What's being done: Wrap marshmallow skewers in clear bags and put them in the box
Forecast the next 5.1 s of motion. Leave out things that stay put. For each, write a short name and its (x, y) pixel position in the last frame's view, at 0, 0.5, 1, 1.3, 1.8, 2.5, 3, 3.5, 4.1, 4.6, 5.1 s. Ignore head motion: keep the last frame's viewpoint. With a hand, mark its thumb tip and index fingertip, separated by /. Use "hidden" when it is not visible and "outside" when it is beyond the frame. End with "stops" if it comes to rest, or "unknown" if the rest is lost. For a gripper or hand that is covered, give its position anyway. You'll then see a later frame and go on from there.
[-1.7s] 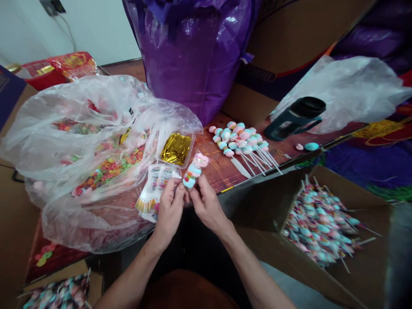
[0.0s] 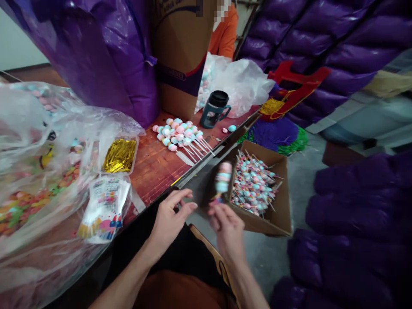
clear printed candy bag: hidden (108, 204) (121, 200) (136, 195) (135, 184) (113, 175) (111, 174) (116, 177) (122, 183) (129, 184) (112, 182)
pink and blue marshmallow skewer: hidden hidden hidden hidden hidden (174, 135) (150, 162) (157, 175) (144, 185) (130, 185) (112, 182)
left hand: (192, 203)/(193, 194) (105, 200)/(107, 202) (112, 192)/(112, 195) (119, 186)/(130, 186) (126, 176)/(126, 184) (101, 173)/(104, 180) (97, 173)/(102, 180) (102, 175)/(106, 181) (110, 177)/(114, 178) (131, 181)/(136, 182) (122, 192)/(131, 185)
right hand: (216, 204)/(214, 205) (189, 193)/(189, 192) (125, 197)/(128, 199) (138, 191)/(141, 198) (148, 181)/(157, 195) (172, 136)/(171, 137) (171, 166)/(170, 172) (179, 179)/(178, 183) (169, 187)/(168, 194) (153, 194)/(152, 198) (130, 192)/(135, 195)

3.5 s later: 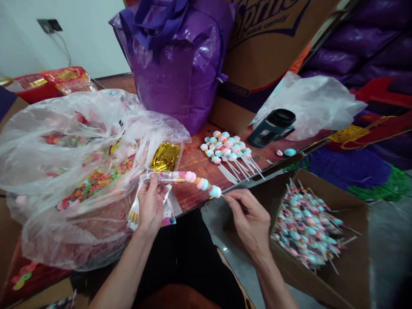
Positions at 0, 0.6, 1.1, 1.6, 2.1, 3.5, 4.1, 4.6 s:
clear printed candy bag: (166, 177) (172, 184) (176, 187) (163, 180) (129, 176) (164, 168) (171, 175) (167, 171)
pink and blue marshmallow skewer: (203, 185) (191, 192) (178, 187) (163, 180) (129, 176) (164, 168) (171, 175) (167, 171)
gold twist tie: hidden hidden hidden hidden hidden (162, 188) (167, 195) (169, 193)
left hand: (157, 172)/(156, 178) (165, 176)/(164, 177) (182, 185)/(181, 186) (172, 193)/(177, 188) (139, 189)/(142, 192) (163, 191)/(158, 190) (166, 191)/(164, 196) (169, 190)/(167, 191)
right hand: (228, 196)/(225, 200) (216, 201)/(213, 208) (197, 203)/(195, 206) (178, 194)/(179, 198) (169, 168)/(168, 173) (163, 188)/(166, 193) (168, 194)/(173, 199) (178, 195)/(168, 193)

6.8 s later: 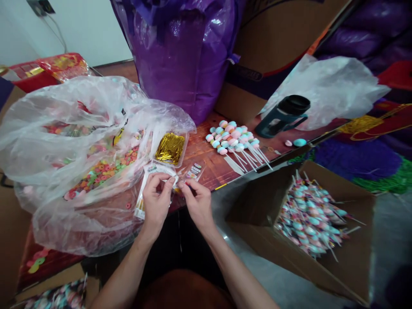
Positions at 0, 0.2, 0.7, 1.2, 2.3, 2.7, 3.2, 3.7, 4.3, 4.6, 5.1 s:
clear printed candy bag: (174, 183) (184, 188) (177, 179) (178, 170) (166, 173) (169, 175) stops
pastel marshmallow skewer: hidden hidden hidden (223, 147) (199, 187) (193, 186) (187, 184) (183, 183) (178, 179) (172, 174) (170, 174)
left hand: (173, 178)/(171, 181) (177, 179)/(181, 190) (184, 173)/(181, 178) (175, 163)/(168, 171) (163, 164)/(158, 164) (163, 164)/(159, 163) (178, 170)/(177, 172) (175, 169)/(174, 169) (178, 172)/(179, 174) (177, 172)/(178, 173) (183, 181)/(185, 180)
right hand: (181, 182)/(180, 191) (189, 179)/(189, 190) (200, 181)/(202, 196) (225, 157)/(221, 158) (222, 197)/(217, 200) (213, 198)/(210, 202) (204, 198)/(200, 202) (198, 198)/(195, 205) (192, 196)/(189, 202) (192, 199)/(191, 207) (192, 193)/(184, 200)

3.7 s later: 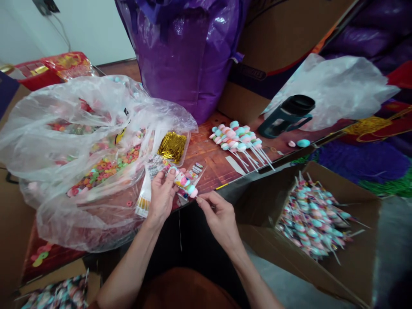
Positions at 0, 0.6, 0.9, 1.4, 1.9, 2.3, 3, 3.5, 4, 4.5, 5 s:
clear printed candy bag: (171, 173) (174, 173) (170, 170) (172, 172) (137, 173) (139, 164) (143, 156) (145, 158) (145, 153) (170, 154) (179, 163)
pastel marshmallow skewer: (184, 182) (180, 178) (173, 173) (172, 172) (139, 174) (139, 164) (143, 156) (145, 158) (145, 153) (170, 154) (179, 163)
gold twist tie: hidden hidden hidden hidden hidden hidden hidden hidden (167, 147) (170, 174) (173, 183)
left hand: (177, 168)/(176, 168) (179, 171)/(180, 172) (179, 170)/(179, 172) (184, 180)/(186, 179) (156, 185)/(160, 180) (147, 176)/(148, 179) (148, 171)/(151, 170) (150, 172)/(147, 174) (150, 170)/(147, 172) (170, 178)/(167, 174) (175, 179)/(173, 184)
right hand: (199, 197)/(196, 204) (193, 194)/(190, 201) (193, 198)/(191, 205) (193, 192)/(185, 199) (160, 186)/(165, 197) (168, 156)/(164, 159) (171, 144)/(168, 146) (167, 154)/(165, 158) (167, 144)/(167, 138) (173, 174)/(175, 175) (178, 182)/(179, 186)

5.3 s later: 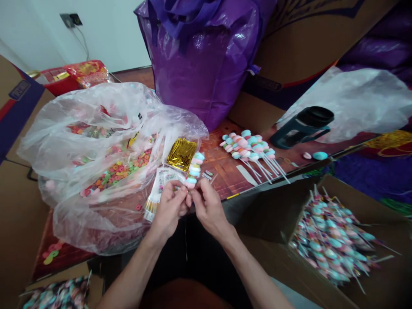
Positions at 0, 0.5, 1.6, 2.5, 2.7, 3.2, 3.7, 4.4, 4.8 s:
clear printed candy bag: (194, 170) (190, 170) (217, 202) (282, 201) hidden hidden hidden hidden hidden
pastel marshmallow skewer: (194, 170) (190, 170) (217, 202) (282, 201) hidden hidden hidden hidden hidden
clear printed candy bag: (207, 177) (207, 177) (207, 177) (207, 177) (204, 186) (216, 190) (216, 192) (204, 186) (197, 184)
pile of unwrapped marshmallow skewers: (248, 147) (248, 147) (248, 147) (248, 147) (248, 147) (248, 147) (248, 147) (245, 146) (232, 152)
gold twist tie: (189, 190) (187, 187) hidden (281, 224) hidden hidden hidden hidden hidden
left hand: (190, 187)/(186, 190) (191, 188)/(187, 191) (222, 204)/(217, 229) (223, 205)/(226, 202) (196, 190)/(199, 190) (207, 187)/(206, 191) (217, 188)/(210, 190) (199, 178)/(191, 186) (193, 177)/(187, 185)
right hand: (192, 191)/(195, 197) (198, 195)/(184, 190) (227, 212)/(222, 215) (291, 235)/(282, 233) (312, 230)/(298, 223) (213, 199)/(210, 194) (224, 196)/(224, 206) (252, 132)/(264, 134) (235, 146)/(236, 139)

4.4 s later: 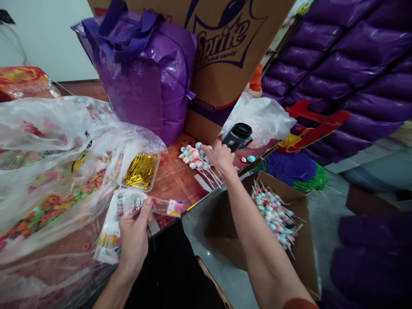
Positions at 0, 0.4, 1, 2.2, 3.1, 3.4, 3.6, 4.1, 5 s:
clear printed candy bag: (156, 206) (149, 206) (128, 201) (133, 203) (133, 197) (133, 200) (136, 198) (144, 198) (121, 205)
mostly pink marshmallow skewer: hidden hidden (155, 188) (164, 218) (152, 216) (153, 218) (154, 217) (150, 205) (122, 204)
pile of unwrapped marshmallow skewers: (198, 157) (188, 163) (181, 172) stops
left hand: (151, 198)/(146, 207) (145, 199)/(141, 207) (119, 198)/(119, 199) (127, 194)/(131, 193) (145, 202)/(144, 203) (137, 197)/(141, 202) (143, 200)/(146, 202) (156, 207)/(157, 207) (140, 217)/(147, 208)
right hand: (200, 145)/(211, 147) (189, 158)/(191, 152) (155, 208)/(159, 208) (190, 229)/(185, 235) (169, 233)/(166, 242) (170, 234)/(168, 244) (169, 232)/(166, 240) (163, 225)/(162, 235) (141, 217)/(144, 232)

